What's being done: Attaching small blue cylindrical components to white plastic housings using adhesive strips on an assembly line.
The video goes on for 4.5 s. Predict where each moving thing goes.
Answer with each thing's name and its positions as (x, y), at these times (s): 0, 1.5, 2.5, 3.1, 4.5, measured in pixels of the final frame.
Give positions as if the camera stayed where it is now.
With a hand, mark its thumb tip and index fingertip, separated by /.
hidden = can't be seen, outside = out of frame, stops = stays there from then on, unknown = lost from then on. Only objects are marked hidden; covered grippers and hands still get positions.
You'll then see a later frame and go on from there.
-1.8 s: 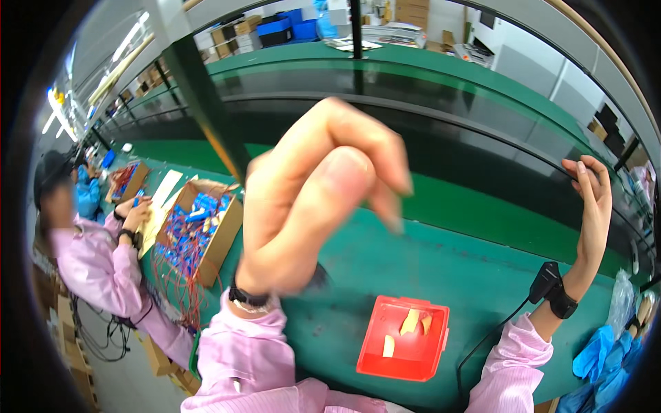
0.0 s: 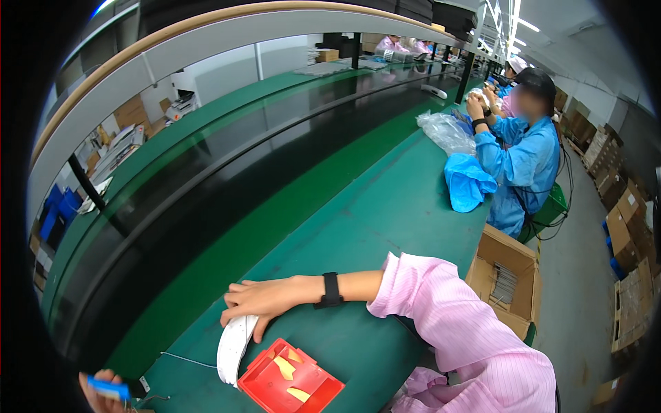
white plastic housing: (236, 346) (208, 356) (208, 356) (208, 356) (214, 304)
blue cylindrical battery with wire: (108, 388) (175, 276) (173, 276) (204, 187) (184, 234)
yellow adhesive backing strip: hidden (181, 282) (176, 280) (240, 337) (272, 368)
right hand: (263, 346)/(231, 324) (187, 295)/(179, 276) (186, 298)/(178, 280) (214, 195)/(200, 192) (193, 245)/(188, 232)

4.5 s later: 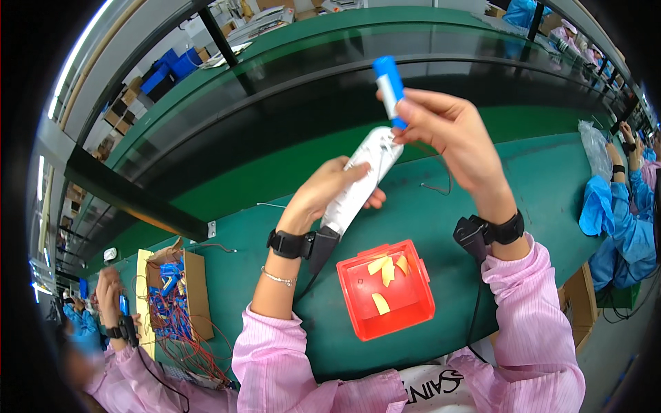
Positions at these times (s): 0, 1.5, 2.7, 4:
white plastic housing: (362, 178) (344, 122) (248, 158) (362, 121)
blue cylindrical battery with wire: (390, 93) (337, 145) (244, 145) (427, 122)
left hand: (368, 162)/(371, 169) (313, 126)/(341, 111) (231, 137)/(245, 134) (174, 274)/(172, 281)
right hand: (404, 106)/(389, 95) (377, 129)/(379, 111) (345, 227)/(324, 222) (417, 103)/(400, 104)

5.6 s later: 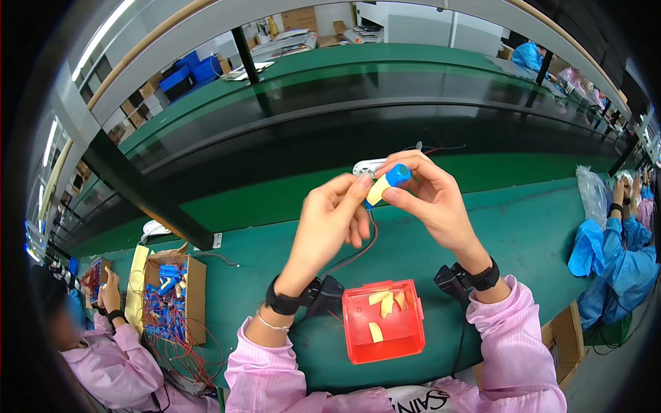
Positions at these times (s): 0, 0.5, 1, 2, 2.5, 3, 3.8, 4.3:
white plastic housing: (155, 228) (155, 228) (155, 228) (155, 228) (155, 228) (155, 228) (257, 210) (358, 182)
blue cylindrical battery with wire: (387, 185) (400, 195) (391, 198) (362, 183) (364, 180) (469, 108) (487, 108) (358, 197)
yellow adhesive backing strip: (378, 190) hidden hidden (327, 190) (332, 192) (357, 247) (396, 329) (396, 329)
left hand: (366, 178)/(371, 192) (382, 199)/(380, 192) (373, 200)/(372, 195) (330, 177)/(337, 179) (337, 182)/(344, 179) (387, 289)/(401, 282) (260, 203)/(255, 199) (339, 176)/(355, 168)
right hand: (385, 192)/(381, 168) (389, 212)/(404, 196) (380, 219)/(399, 201) (367, 216)/(360, 196) (373, 204)/(366, 194) (482, 126)/(465, 118) (497, 123)/(478, 108) (371, 215)/(361, 207)

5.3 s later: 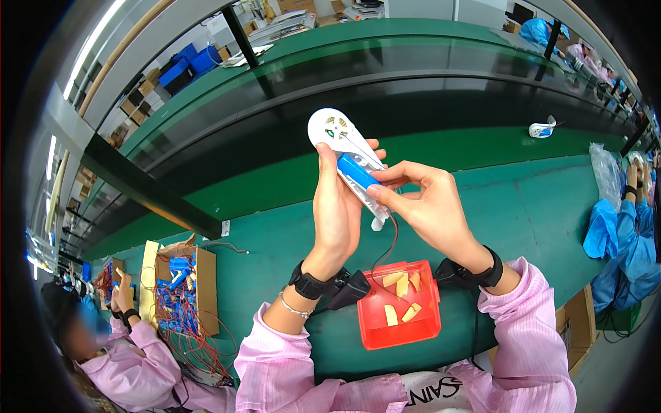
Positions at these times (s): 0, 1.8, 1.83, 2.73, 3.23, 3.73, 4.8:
white plastic housing: (348, 162) (340, 150) (330, 153) (502, 128) stops
blue cylindrical battery with wire: (359, 176) (343, 143) (329, 146) (500, 133) stops
left hand: (313, 146)/(352, 128) (278, 148)/(295, 142) (275, 151)/(291, 144) (340, 171)/(352, 178) (340, 175)/(350, 182) (252, 179)/(253, 188) (212, 206)/(211, 199)
right hand: (376, 191)/(374, 178) (337, 242)/(325, 227) (339, 245)/(326, 233) (423, 129)/(405, 135) (428, 138)/(414, 143) (435, 179)/(435, 158) (434, 179)/(430, 156)

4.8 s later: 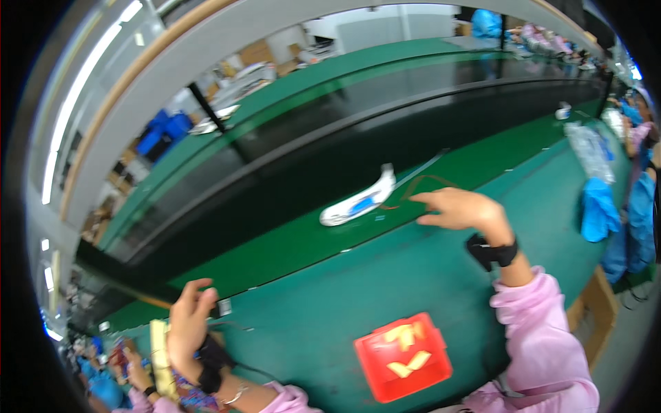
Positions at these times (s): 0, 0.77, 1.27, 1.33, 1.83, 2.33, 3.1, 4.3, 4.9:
blue cylindrical battery with wire: hidden hidden hidden hidden (356, 225) (423, 167) (443, 168) (388, 215) (388, 220)
yellow adhesive backing strip: hidden hidden hidden hidden (352, 223) (420, 170) (444, 170) (380, 219) (380, 222)
left hand: (209, 292)/(207, 283) (182, 344)/(184, 348) unknown
right hand: (422, 222)/(414, 198) (447, 189)/(433, 164) (457, 187)/(450, 157) (453, 190)/(446, 162) (374, 206)/(343, 260) (435, 148)/(413, 157) (450, 156)/(411, 147) (394, 230)/(382, 196) (395, 239)/(383, 200)

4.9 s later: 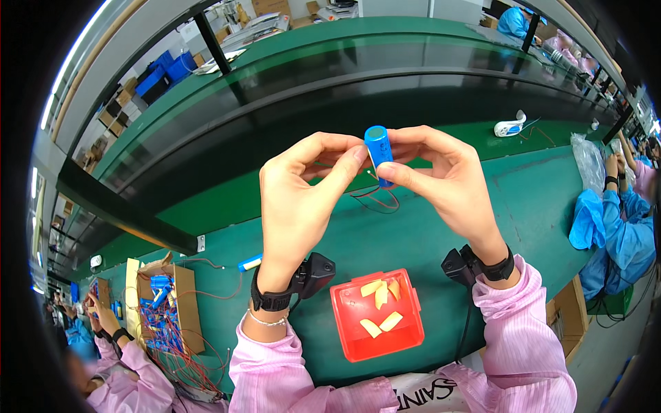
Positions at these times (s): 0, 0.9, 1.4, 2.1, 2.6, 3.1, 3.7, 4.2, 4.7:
blue cylindrical battery with wire: (380, 156) (380, 157) (375, 160) (375, 158) (373, 161) (378, 158) (447, 98) (416, 113) (511, 62)
yellow adhesive backing strip: (371, 158) (370, 161) (365, 161) (366, 160) (363, 163) (368, 160) (417, 97) (327, 254) (367, 306)
left hand: (359, 150)/(361, 145) (361, 153)/(363, 148) (355, 152)/(358, 148) (356, 154)/(355, 151) (351, 152)/(352, 155) (362, 155)/(358, 147) (323, 147)/(328, 150) (314, 243)/(315, 236) (336, 332)/(347, 316)
right hand: (384, 176)/(378, 137) (386, 172)/(378, 139) (381, 175)/(373, 143) (380, 174)/(375, 140) (379, 171)/(368, 141) (384, 170)/(375, 137) (462, 102)/(441, 80) (436, 118)/(405, 97) (528, 75)/(508, 53)

